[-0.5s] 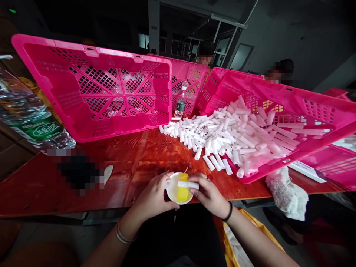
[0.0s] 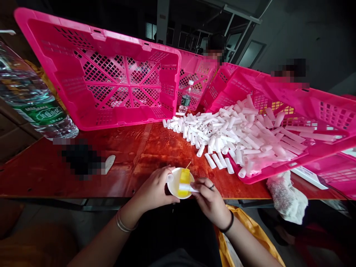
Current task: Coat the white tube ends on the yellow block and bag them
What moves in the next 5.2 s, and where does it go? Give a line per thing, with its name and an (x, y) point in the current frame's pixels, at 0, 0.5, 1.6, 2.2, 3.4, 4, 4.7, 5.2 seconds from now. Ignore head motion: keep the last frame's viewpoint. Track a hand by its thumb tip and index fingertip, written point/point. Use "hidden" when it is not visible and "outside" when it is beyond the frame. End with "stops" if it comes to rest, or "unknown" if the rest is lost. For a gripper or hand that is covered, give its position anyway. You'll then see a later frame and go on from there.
long white tube: (189, 188) (189, 189) (192, 181) (206, 187) hidden hidden hidden hidden
short white tube cap: (170, 178) (170, 179) (178, 180) (187, 183) hidden hidden hidden hidden
long white tube: hidden hidden hidden hidden (201, 151) (204, 173) (189, 177) (191, 185)
short white tube cap: hidden hidden hidden hidden hidden (165, 131) (171, 177) (171, 179)
left hand: (176, 201)/(176, 172) (177, 203)/(176, 174) (170, 183)/(180, 174) (179, 184)/(190, 176) (167, 136)/(169, 132) (165, 134)/(167, 131) (178, 200)/(176, 173) (178, 200)/(177, 173)
right hand: (195, 191)/(189, 185) (195, 194)/(190, 188) (201, 183)/(198, 181) (218, 182)/(213, 188) (206, 156)/(199, 153) (210, 177)/(208, 173) (196, 182)/(190, 180) (196, 190)/(191, 183)

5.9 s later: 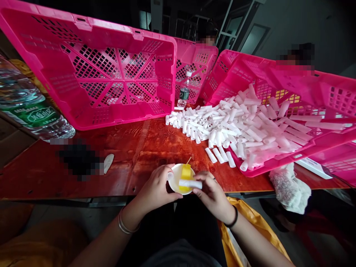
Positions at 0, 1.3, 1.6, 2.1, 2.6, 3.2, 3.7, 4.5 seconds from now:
long white tube: (190, 183) (192, 179) (202, 196) hidden hidden hidden hidden hidden
short white tube cap: (170, 176) (177, 178) (191, 197) hidden hidden hidden hidden hidden
long white tube: hidden hidden hidden (212, 153) (206, 158) (192, 169) (193, 175) (189, 181)
short white tube cap: hidden hidden hidden hidden (176, 115) (160, 169) (154, 173) (173, 175)
left hand: (179, 196)/(175, 172) (173, 179)/(180, 173) (197, 204)/(194, 208) (167, 141)/(169, 134) (176, 119)/(178, 111) (159, 170)/(163, 165) (158, 174)/(159, 168) (179, 193)/(178, 169)
right hand: (196, 187)/(191, 182) (201, 179)/(197, 177) (210, 192)/(209, 200) (234, 191)/(232, 184) (209, 164)/(205, 157) (197, 173)/(191, 167) (197, 178)/(191, 175) (198, 186)/(190, 183)

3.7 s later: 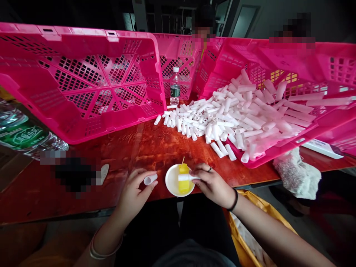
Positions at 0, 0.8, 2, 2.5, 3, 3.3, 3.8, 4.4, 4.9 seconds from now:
long white tube: (189, 177) (185, 184) (188, 181) (201, 195) hidden hidden hidden hidden hidden
short white tube cap: (150, 179) (170, 179) (172, 180) (189, 197) hidden hidden hidden hidden hidden
long white tube: (217, 150) (217, 150) (217, 150) (217, 150) (217, 150) (209, 149) (225, 157) (187, 166) (186, 173)
short white tube cap: hidden hidden hidden hidden hidden hidden hidden (149, 169) (166, 179)
left hand: (154, 180)/(155, 173) (178, 197)/(174, 171) (166, 182)/(172, 173) (197, 196)/(196, 206) (159, 129)/(159, 125) (162, 116)/(159, 115) (170, 111)/(168, 109) (149, 170)/(152, 156) (177, 195)/(172, 178)
right hand: (195, 179)/(188, 177) (195, 188)/(187, 186) (196, 182)/(192, 177) (204, 179)/(206, 194) (239, 170)/(237, 172) (209, 151)/(212, 152) (221, 155)/(224, 155) (195, 170)/(185, 163) (193, 176)/(186, 175)

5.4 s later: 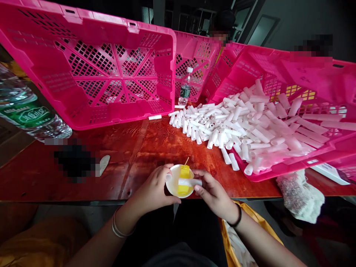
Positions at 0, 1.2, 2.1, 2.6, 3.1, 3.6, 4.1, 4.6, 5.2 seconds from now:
long white tube: (190, 182) (190, 187) (189, 184) (227, 254) hidden hidden hidden hidden hidden
short white tube cap: (169, 177) (168, 178) (173, 182) (212, 251) hidden hidden hidden hidden hidden
yellow block on a stick: (184, 179) (185, 179) (184, 179) (184, 179) (184, 179) (181, 188) (182, 181) stops
left hand: (177, 201)/(174, 172) (178, 201)/(173, 176) (166, 183)/(176, 175) (236, 264)/outside (171, 199)/(167, 159) (175, 198)/(172, 159) stops
right hand: (195, 186)/(190, 178) (197, 191)/(192, 185) (198, 183)/(194, 182) (226, 233)/(230, 250) (254, 226)/(257, 218) (175, 165)/(176, 166) (189, 167)/(185, 171) (184, 166)/(183, 168) (200, 179)/(195, 182)

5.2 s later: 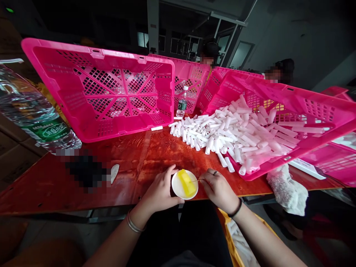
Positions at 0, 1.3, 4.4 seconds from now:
white paper bowl: (185, 185) (184, 185) (185, 177)
yellow block on a stick: (186, 182) (185, 183) (189, 175)
large water bottle with green label: (36, 115) (36, 115) (22, 119)
left hand: (181, 202)/(176, 165) (183, 201)/(176, 165) (52, 123)/outside
right hand: (203, 180)/(198, 183) (198, 192)/(194, 196) (201, 127)/(202, 129)

